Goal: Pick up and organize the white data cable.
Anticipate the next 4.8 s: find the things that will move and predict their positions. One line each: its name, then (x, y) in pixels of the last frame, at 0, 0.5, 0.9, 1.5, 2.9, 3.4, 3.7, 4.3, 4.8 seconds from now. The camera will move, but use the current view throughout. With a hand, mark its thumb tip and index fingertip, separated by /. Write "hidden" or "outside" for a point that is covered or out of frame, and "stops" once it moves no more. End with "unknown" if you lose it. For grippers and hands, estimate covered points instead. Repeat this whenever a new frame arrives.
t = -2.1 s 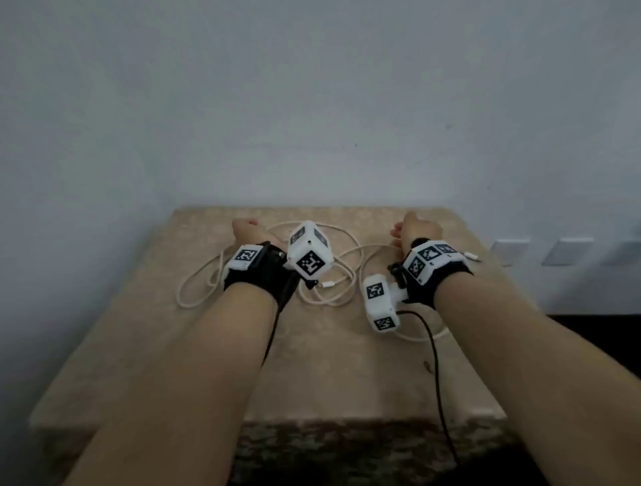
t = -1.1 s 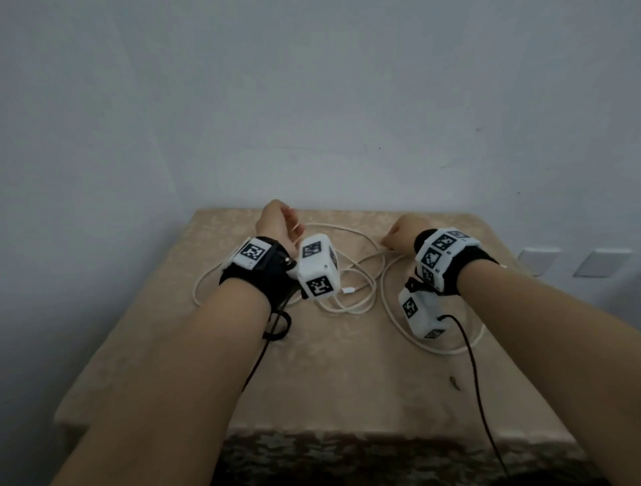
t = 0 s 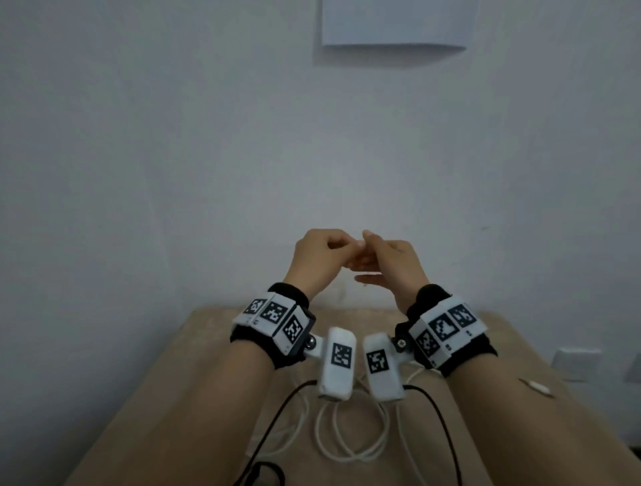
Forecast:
white data cable: (356, 406) (362, 385) (355, 388) (365, 329) (352, 322) (352, 316) (354, 324) (355, 329) (345, 312)
left hand: (362, 240)/(364, 253) (363, 259)/(369, 245) (310, 237)/(320, 251) (310, 244)/(323, 239) (296, 235)/(302, 245) (313, 237)/(318, 260) (327, 248)/(327, 269) (348, 275)/(352, 263) (313, 245)/(316, 266)
right hand: (366, 235)/(350, 254) (363, 254)/(366, 274) (375, 247)/(367, 264) (383, 238)/(370, 257) (365, 253)/(350, 262) (348, 270)/(329, 284) (339, 262)/(328, 304) (351, 255)/(353, 285) (363, 250)/(349, 279)

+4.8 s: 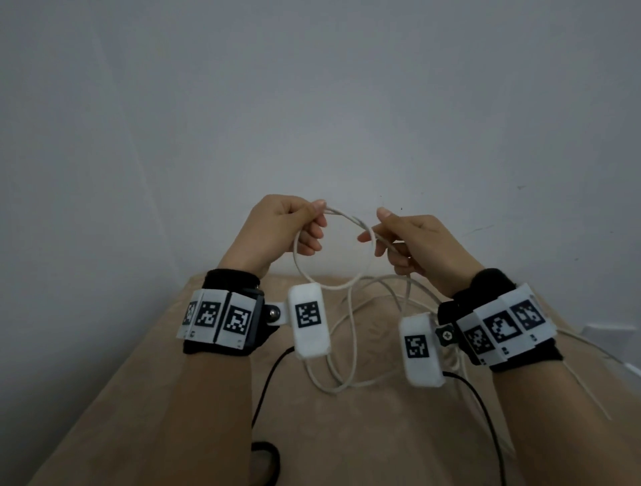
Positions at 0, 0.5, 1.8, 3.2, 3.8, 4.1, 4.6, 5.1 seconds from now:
white data cable: (357, 279) (374, 219) (381, 287) (370, 263) (347, 236) (349, 233) (372, 260) (381, 277)
left hand: (322, 200)/(324, 225) (222, 154)/(242, 178) (355, 219)/(354, 255) (321, 196)/(338, 227) (290, 182)/(292, 207) (290, 182)/(294, 203) (320, 194)/(337, 217) (330, 221)/(357, 235)
right hand: (380, 207)/(363, 241) (388, 236)/(389, 237) (361, 217)/(355, 252) (373, 224)/(364, 241) (375, 220)/(359, 234) (377, 212)/(363, 225) (371, 218)/(361, 227) (374, 221)/(367, 232)

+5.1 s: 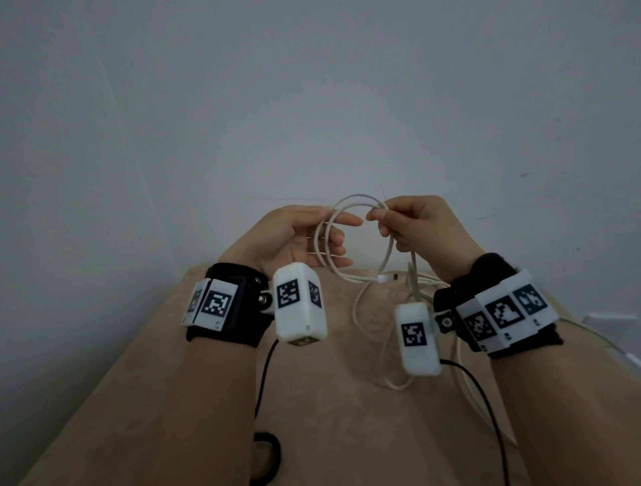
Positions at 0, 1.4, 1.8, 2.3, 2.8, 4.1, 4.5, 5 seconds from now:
white data cable: (383, 267) (342, 233) (333, 242) (342, 251) (342, 258) (356, 258) (365, 279) (348, 258)
left hand: (330, 210)/(357, 225) (283, 172)/(286, 196) (277, 177)/(279, 198) (288, 193)/(301, 198) (299, 188)/(307, 208) (306, 205)/(333, 214) (344, 221)/(351, 261) (312, 209)/(305, 230)
right hand: (375, 210)/(368, 221) (355, 221)/(347, 223) (337, 239)/(320, 237) (346, 242)/(329, 239) (341, 256)/(318, 253) (352, 229)/(343, 238) (351, 246)/(352, 262) (352, 247)/(351, 254)

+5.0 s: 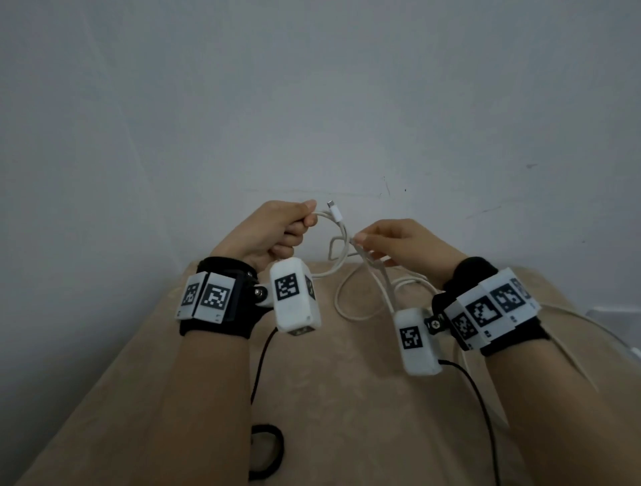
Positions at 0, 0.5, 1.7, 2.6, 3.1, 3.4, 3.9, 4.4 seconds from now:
white data cable: (351, 251) (352, 238) (328, 202) (349, 209) (353, 209) (356, 212) (361, 215) (360, 269)
left hand: (315, 200)/(307, 222) (249, 183)/(246, 202) (259, 148)/(257, 171) (293, 163)/(288, 186) (291, 161)/(296, 180) (293, 164)/(298, 180) (298, 173)/(302, 187) (316, 194)/(325, 231)
right hand: (355, 240)/(354, 246) (431, 242)/(431, 238) (367, 278)/(356, 271) (387, 194)/(379, 198) (366, 203)/(358, 204) (369, 197)/(360, 201) (367, 199)/(372, 195) (356, 241)/(363, 224)

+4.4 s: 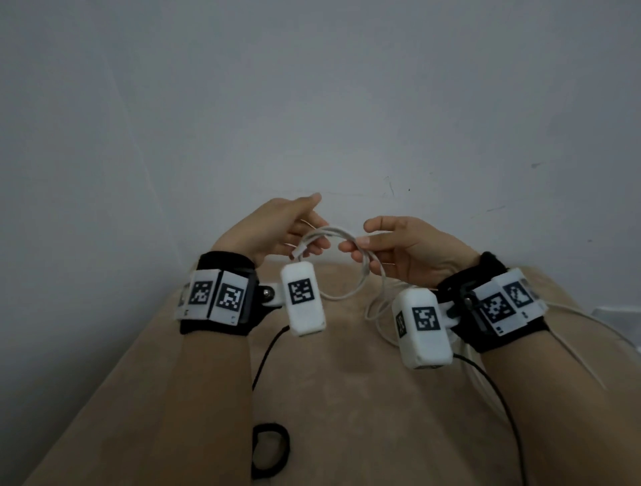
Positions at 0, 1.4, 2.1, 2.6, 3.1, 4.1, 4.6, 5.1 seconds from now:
white data cable: (365, 269) (373, 270) (330, 205) (349, 224) (366, 224) (369, 231) (371, 274) (348, 247)
left hand: (320, 194)/(329, 231) (355, 204)/(336, 234) (239, 160)/(234, 189) (294, 173)/(286, 201) (300, 170)/(295, 199) (305, 187)/(310, 210) (367, 226)/(345, 254) (266, 158)/(258, 189)
right hand: (361, 241)/(367, 224) (354, 222)/(360, 222) (396, 232)/(402, 235) (374, 205)/(366, 219) (360, 222)/(343, 229) (372, 205)/(363, 220) (354, 240)/(352, 259) (389, 265)/(380, 263)

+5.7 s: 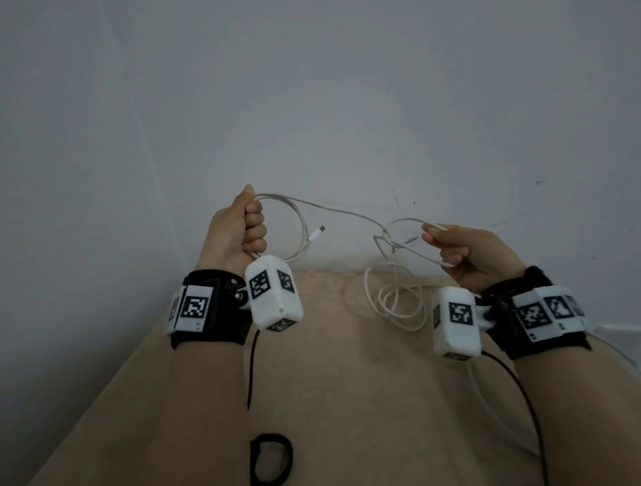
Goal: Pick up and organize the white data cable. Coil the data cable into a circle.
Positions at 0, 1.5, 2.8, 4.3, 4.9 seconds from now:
white data cable: (376, 228) (349, 274) (378, 275) (439, 225) (429, 230)
left hand: (250, 183)/(248, 209) (255, 183)/(257, 207) (366, 214)/(344, 241) (257, 241)/(264, 241) (301, 222)/(298, 217)
right hand: (434, 232)/(426, 229) (419, 257)/(397, 255) (359, 227)/(382, 230) (514, 168)/(511, 168) (471, 176)/(467, 175)

